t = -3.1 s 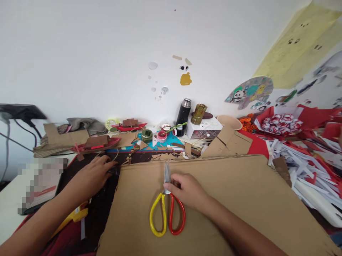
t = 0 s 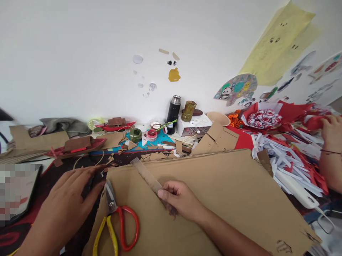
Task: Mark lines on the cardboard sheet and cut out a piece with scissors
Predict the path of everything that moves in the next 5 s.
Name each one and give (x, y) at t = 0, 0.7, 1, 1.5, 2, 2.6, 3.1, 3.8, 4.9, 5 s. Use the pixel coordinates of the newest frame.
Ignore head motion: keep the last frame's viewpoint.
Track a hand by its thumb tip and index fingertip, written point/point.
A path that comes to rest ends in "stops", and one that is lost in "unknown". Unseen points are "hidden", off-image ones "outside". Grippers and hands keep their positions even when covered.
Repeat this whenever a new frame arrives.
clear plastic ruler: (153, 185) (151, 190) (150, 192) (148, 197) (150, 198) (149, 200) (150, 195) (154, 196) (140, 200) (140, 200)
left hand: (102, 181)/(101, 168) (116, 177)/(117, 170) (135, 187)/(138, 190) (142, 179)/(135, 194) (147, 185)/(142, 197) (146, 187)/(142, 196) (151, 183)/(144, 195) (155, 185)/(151, 194) (137, 185)/(135, 170) (136, 185)/(135, 170)
right hand: (157, 190)/(164, 198) (152, 195)/(162, 203) (149, 198)/(160, 205) (148, 204)/(158, 212) (150, 206)/(160, 214) (150, 209)/(159, 217) (153, 209)/(153, 216) (149, 217)/(162, 216) (154, 202)/(160, 210) (154, 203)/(160, 210)

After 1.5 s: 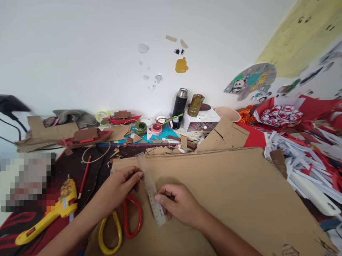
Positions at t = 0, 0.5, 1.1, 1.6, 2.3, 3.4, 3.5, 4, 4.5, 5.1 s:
clear plastic ruler: (151, 190) (154, 191) (152, 192) (153, 188) (157, 189) (143, 192) (143, 192) (142, 192) (141, 195) (141, 195)
left hand: (146, 172)/(139, 186) (150, 178)/(145, 189) (150, 179)/(146, 188) (154, 176)/(147, 187) (159, 178)/(154, 187) (141, 177)/(140, 163) (140, 177)/(140, 162) (139, 177)/(139, 163) (136, 178)/(138, 164) (135, 179)/(136, 165)
right hand: (151, 197)/(161, 205) (153, 199)/(163, 207) (153, 202)/(162, 210) (155, 202)/(156, 209) (152, 209)/(165, 209) (157, 195)/(163, 203) (157, 196)/(163, 203) (156, 197)/(162, 205) stops

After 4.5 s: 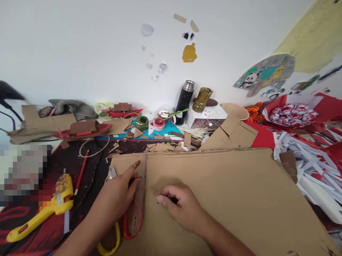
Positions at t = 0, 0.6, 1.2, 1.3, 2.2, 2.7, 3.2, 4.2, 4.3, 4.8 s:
right hand: (157, 198)/(164, 207) (156, 200)/(163, 208) (156, 198)/(161, 207) (155, 198)/(161, 206) (144, 211)/(142, 203) stops

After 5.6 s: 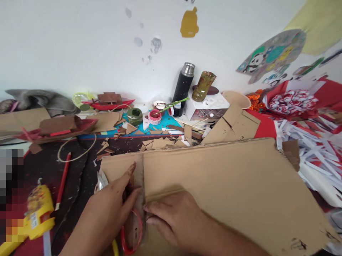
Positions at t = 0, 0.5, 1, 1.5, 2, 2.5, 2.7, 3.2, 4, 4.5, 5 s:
left hand: (134, 186)/(133, 166) (133, 184)/(133, 164) (133, 184)/(134, 167) (132, 184)/(133, 166) (133, 183)/(133, 165) (133, 183)/(131, 164) (134, 180)/(130, 162) (135, 178)/(131, 161) (134, 181)/(130, 163) (137, 185)/(131, 161) (137, 185)/(131, 161)
right hand: (145, 223)/(142, 212) (144, 223)/(142, 211) (145, 222)/(142, 212) (145, 221)/(143, 213) (145, 221)/(142, 204) (144, 221)/(143, 207) stops

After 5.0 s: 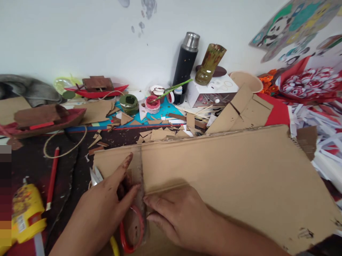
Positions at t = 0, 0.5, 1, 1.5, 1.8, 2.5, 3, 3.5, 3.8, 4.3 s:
clear plastic ruler: (138, 193) (138, 193) (139, 201) stops
red pencil: (53, 178) (53, 178) (53, 178) (53, 178) (53, 178) (51, 195) outside (172, 162) (174, 170) (174, 176)
right hand: (145, 221)/(144, 205) (145, 220)/(143, 206) (143, 200)/(144, 210) (42, 196)/(55, 185) (38, 176)/(48, 179) (56, 175)/(59, 177) (10, 161)/(18, 149) (169, 161)/(174, 157) (175, 167)/(173, 170) (168, 172)/(160, 181)

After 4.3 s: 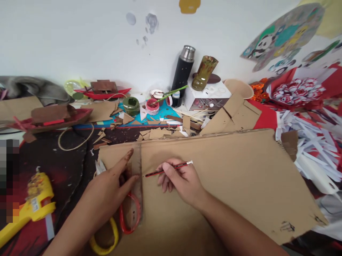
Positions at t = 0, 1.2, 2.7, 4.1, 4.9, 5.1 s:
red pencil: (168, 169) (166, 171) (166, 170) (165, 170) (174, 162) (178, 155)
right hand: (163, 164)/(156, 173) (160, 165)/(153, 177) (160, 165)/(154, 176) (158, 166)/(153, 177) (169, 159)/(157, 163) (168, 155)/(158, 154)

